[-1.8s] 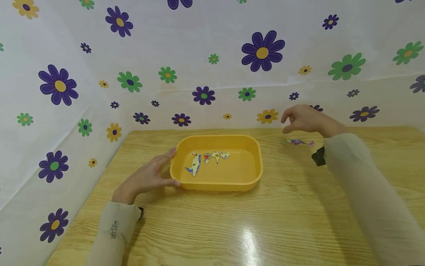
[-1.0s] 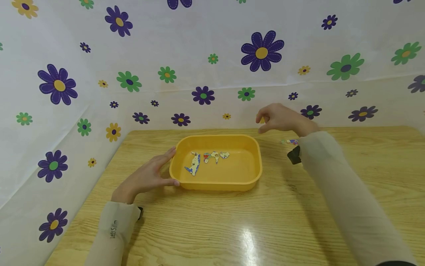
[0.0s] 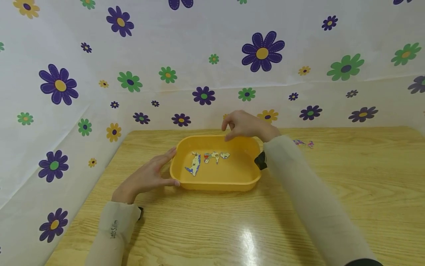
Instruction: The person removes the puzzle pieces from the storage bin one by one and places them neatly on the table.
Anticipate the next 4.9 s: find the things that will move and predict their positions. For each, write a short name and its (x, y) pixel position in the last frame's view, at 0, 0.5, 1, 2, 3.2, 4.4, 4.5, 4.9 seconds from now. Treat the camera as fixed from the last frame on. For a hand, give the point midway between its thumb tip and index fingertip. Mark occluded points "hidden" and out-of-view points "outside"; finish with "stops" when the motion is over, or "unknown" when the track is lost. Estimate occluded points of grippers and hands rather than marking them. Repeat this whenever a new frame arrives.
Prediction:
small cream oblong puzzle piece: (225, 156) (225, 156) (225, 156) (225, 156) (222, 155) (231, 136) (233, 135) (244, 134)
right hand: (225, 136) (220, 144) (222, 152) (226, 156) (225, 154) (232, 137) (235, 136) (244, 135)

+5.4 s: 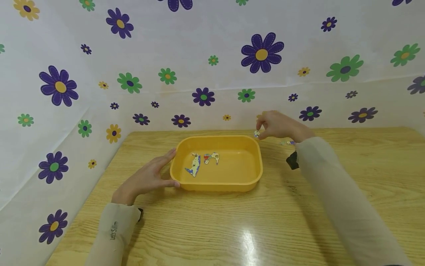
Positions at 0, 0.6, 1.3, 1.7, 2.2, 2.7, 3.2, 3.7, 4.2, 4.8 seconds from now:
small cream oblong puzzle piece: (257, 134) (278, 133) (301, 133) (311, 138) (319, 143) (319, 144) stops
right hand: (257, 135) (277, 134) (299, 135) (310, 140) (318, 145) (320, 145) (315, 140) (300, 132) (282, 126) (257, 127)

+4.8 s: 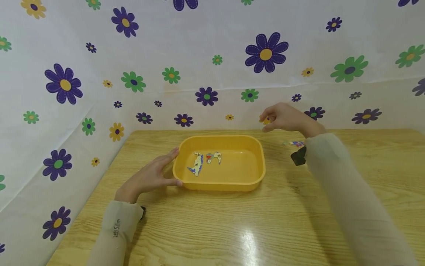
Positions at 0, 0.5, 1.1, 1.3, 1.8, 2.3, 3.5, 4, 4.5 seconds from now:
right hand: (260, 127) (240, 130) (224, 138) (221, 141) (220, 149) (220, 154) (219, 158) stops

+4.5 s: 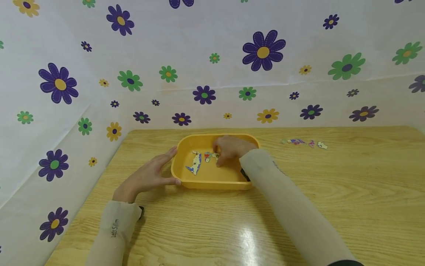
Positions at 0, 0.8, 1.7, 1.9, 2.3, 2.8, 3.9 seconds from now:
curved cream puzzle piece: (216, 155) (215, 154) (213, 150) (215, 143) (232, 127) (260, 124) (312, 128)
right hand: (217, 158) (216, 160) (213, 156) (215, 147) (231, 132) (256, 129) (309, 132)

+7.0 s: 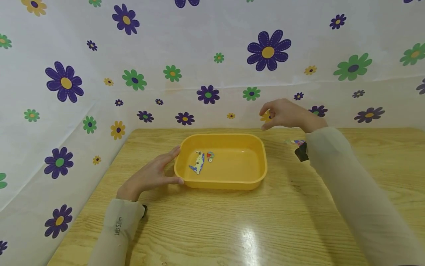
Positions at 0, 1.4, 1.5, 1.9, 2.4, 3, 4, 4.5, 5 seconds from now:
tiny white puzzle piece: (210, 160) (210, 160) (210, 160) (210, 160) (210, 160) (211, 159) (221, 140) (237, 134) (255, 132)
right hand: (260, 123) (213, 148) (213, 149) (212, 155) (213, 160) (213, 161) (222, 142) (237, 135) (255, 133)

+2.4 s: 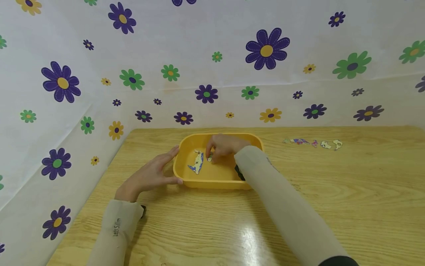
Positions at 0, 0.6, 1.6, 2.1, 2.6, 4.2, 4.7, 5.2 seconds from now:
tiny white puzzle piece: (209, 159) (210, 159) (220, 139) (235, 134) (254, 131) (331, 135) (346, 143) (347, 145)
right hand: (211, 160) (212, 160) (220, 142) (236, 135) (254, 132) (328, 137) (345, 144) (346, 140)

